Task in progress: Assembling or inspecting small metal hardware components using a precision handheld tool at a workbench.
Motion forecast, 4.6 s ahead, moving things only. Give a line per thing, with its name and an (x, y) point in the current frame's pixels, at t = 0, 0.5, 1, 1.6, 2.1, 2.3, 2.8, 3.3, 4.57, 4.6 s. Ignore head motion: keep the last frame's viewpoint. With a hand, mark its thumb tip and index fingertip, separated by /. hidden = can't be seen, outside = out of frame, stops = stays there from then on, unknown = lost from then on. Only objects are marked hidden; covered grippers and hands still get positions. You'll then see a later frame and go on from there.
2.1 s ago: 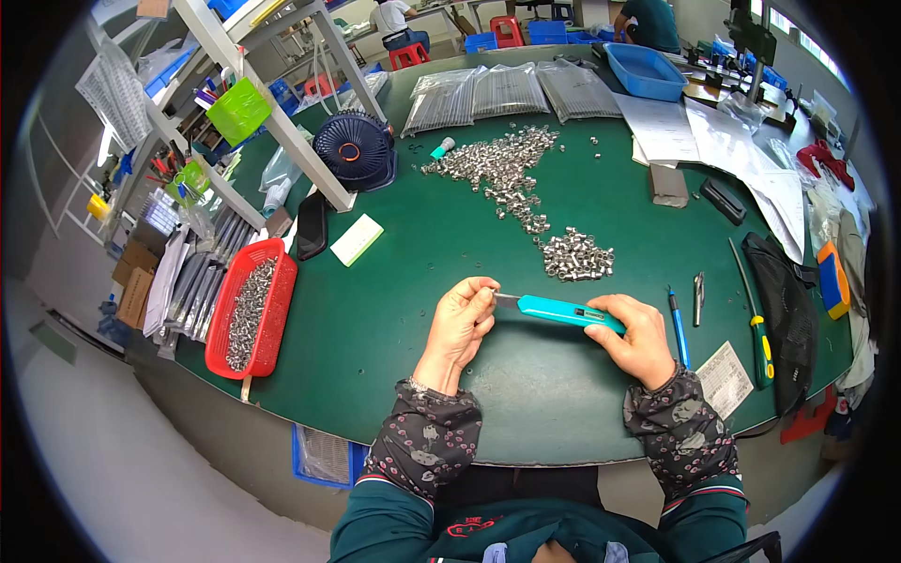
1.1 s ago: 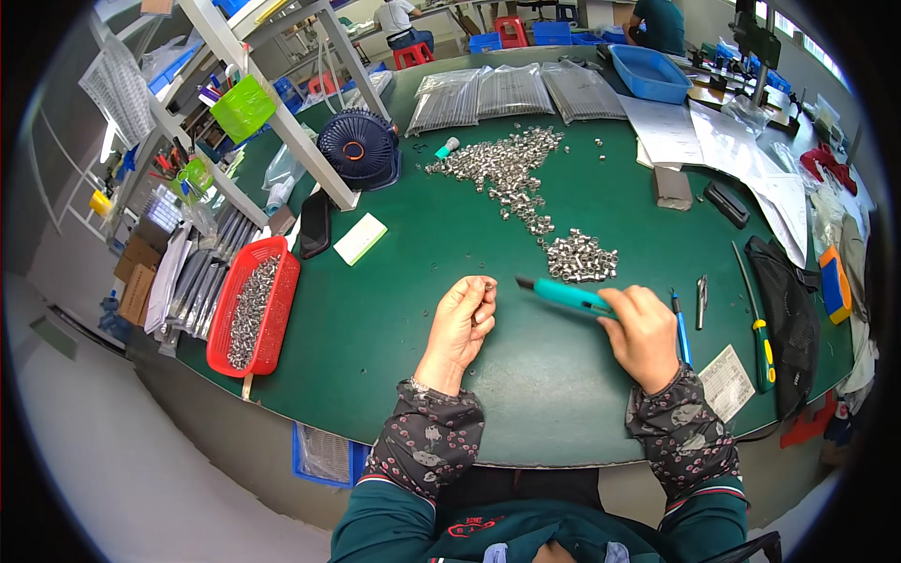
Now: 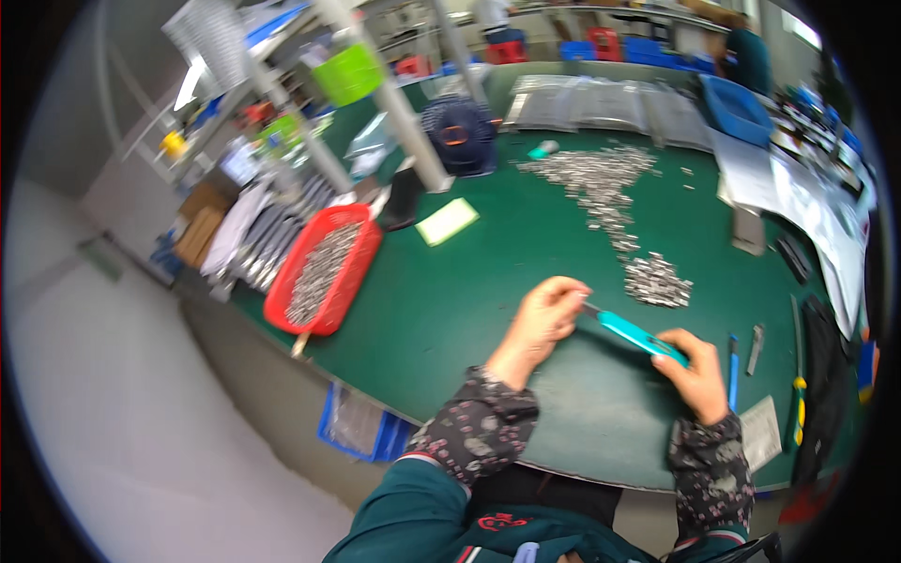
teal utility knife: (633, 335) (652, 320) (639, 325) (634, 334) (635, 334) (642, 320) (669, 296) (670, 296) (743, 272) (743, 273)
small metal sleeve: (583, 300) (578, 291) (569, 287) (574, 292) (578, 299) (571, 294) hidden hidden hidden hidden
left hand: (577, 294)/(583, 292) (576, 288)/(583, 299) (559, 284)/(567, 281) (565, 288)/(573, 285) (574, 296)/(578, 292) (565, 290)/(571, 292) (508, 271)/(519, 271) (287, 231)/(300, 230) (668, 306)/(669, 299) (666, 305)/(668, 299)
right hand: (656, 360)/(660, 345) (671, 354)/(680, 331) (660, 354)/(671, 332) (652, 362)/(661, 339) (650, 364)/(656, 346) (659, 355)/(673, 332) (682, 332)/(693, 311) (686, 330)/(696, 310) (720, 300)/(717, 308) (720, 299)/(716, 308)

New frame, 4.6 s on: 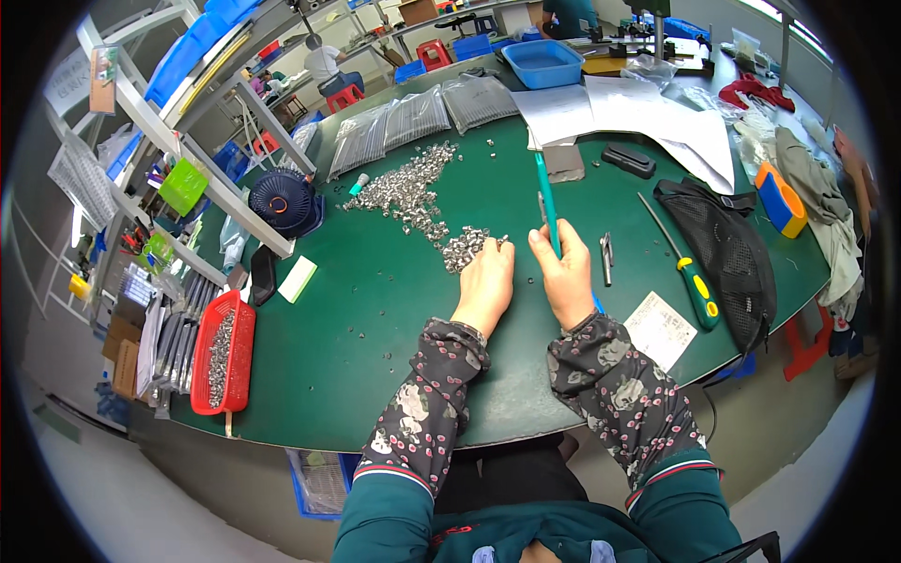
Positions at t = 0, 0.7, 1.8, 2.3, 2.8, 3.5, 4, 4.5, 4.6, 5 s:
teal utility knife: (548, 201) (524, 208) (468, 306) (466, 304) (472, 298) (472, 306) (467, 300) (471, 296) (471, 298) (470, 304)
left hand: (505, 265)/(504, 259) (467, 269)/(458, 265) (397, 290)/(405, 289) (402, 291)/(413, 293) (400, 289)/(408, 283) (407, 291)/(417, 291) (396, 285)/(411, 301) (398, 287)/(411, 286) stops
right hand: (532, 235)/(537, 244) (516, 242)/(524, 248) (487, 321)/(495, 307) (489, 318)/(496, 297) (493, 316)/(501, 297) (492, 321)/(500, 303) (492, 316)/(500, 295) (493, 315)/(500, 294) (492, 316)/(500, 296) (491, 322)/(500, 304)

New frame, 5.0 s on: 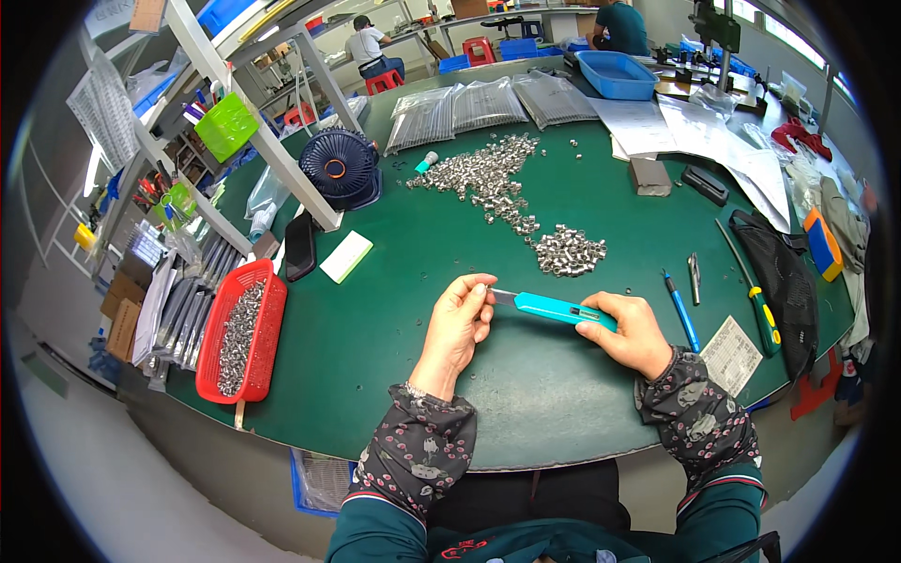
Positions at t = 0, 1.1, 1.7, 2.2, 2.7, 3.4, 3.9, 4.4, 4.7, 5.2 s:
teal utility knife: (558, 310) (584, 266) (576, 273) (555, 305) (551, 313) (552, 314) (552, 314) (550, 318) (548, 321) (556, 326)
small metal sleeve: hidden hidden (494, 291) (482, 287) (485, 293) (485, 299) (485, 300) (484, 307) (484, 316) (494, 329)
left hand: (481, 284)/(492, 280) (538, 273)/(537, 268) (488, 289)/(488, 283) (476, 289)/(480, 280) (479, 289)/(486, 285) (479, 285)/(490, 295) (478, 283)/(488, 301) (479, 285)/(486, 309) (483, 297)/(483, 319) (498, 316)/(485, 338)
right hand: (580, 331)/(586, 313) (600, 295)/(608, 276) (594, 301)/(601, 282) (583, 322)/(581, 312) (579, 330)/(576, 317) (578, 332)/(583, 312) (580, 331)/(585, 311) (580, 332)/(584, 310) (582, 334)/(587, 308) (597, 332)/(593, 301)

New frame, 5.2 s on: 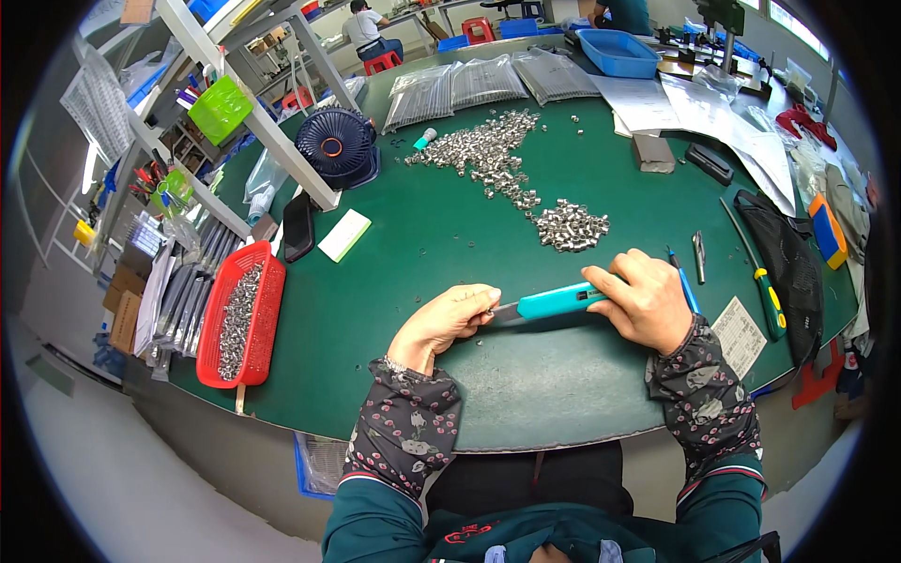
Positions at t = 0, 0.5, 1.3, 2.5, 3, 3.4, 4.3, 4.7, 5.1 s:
teal utility knife: (558, 301) (562, 290) (554, 289) (555, 286) (567, 268) (565, 263) (559, 285) stops
small metal sleeve: (494, 305) (494, 294) (486, 270) (487, 276) (484, 270) (479, 263) (483, 268) (480, 264) (486, 268)
left hand: (497, 292)/(485, 314) (493, 279)/(491, 303) (480, 268)/(484, 263) (478, 265)/(487, 274) (473, 259)/(488, 278) (469, 260)/(482, 261) (479, 271)/(487, 261) stops
right hand: (599, 308)/(595, 276) (603, 303)/(599, 269) (582, 306)/(583, 292) (585, 304)/(589, 283) (592, 294)/(600, 270) (599, 287)/(606, 263) (586, 302)/(597, 281) unknown

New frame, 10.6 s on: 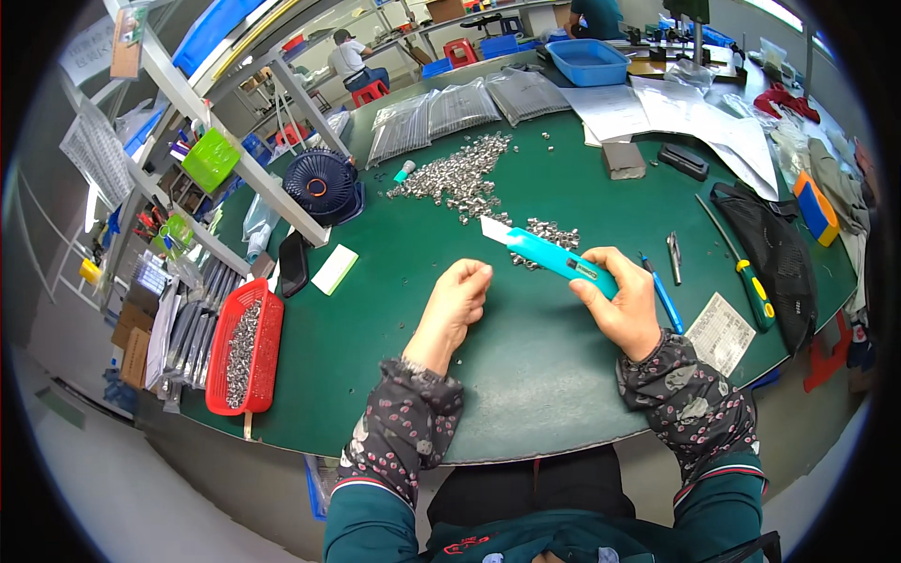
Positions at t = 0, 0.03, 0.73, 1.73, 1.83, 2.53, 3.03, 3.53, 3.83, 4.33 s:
teal utility knife: (553, 259) (551, 259) (549, 262) (531, 305) (531, 307) (529, 306) (534, 294) (535, 295) (531, 305) (530, 306)
left hand: (486, 272)/(485, 278) (496, 270)/(493, 275) (504, 272)/(493, 274) (456, 293)/(462, 286) (457, 293)/(464, 287) (454, 290)/(466, 298) (452, 288)/(468, 305) (450, 288)/(461, 280) (452, 291)/(460, 287) (452, 292)/(461, 295)
right hand: (575, 283)/(588, 263) (573, 284)/(586, 263) (570, 286)/(584, 265) (554, 322)/(563, 305) (555, 322)/(563, 308) (556, 321)/(566, 299) (561, 312)/(571, 289) (561, 314)/(571, 291) (558, 320)/(568, 296) (556, 323)/(567, 301)

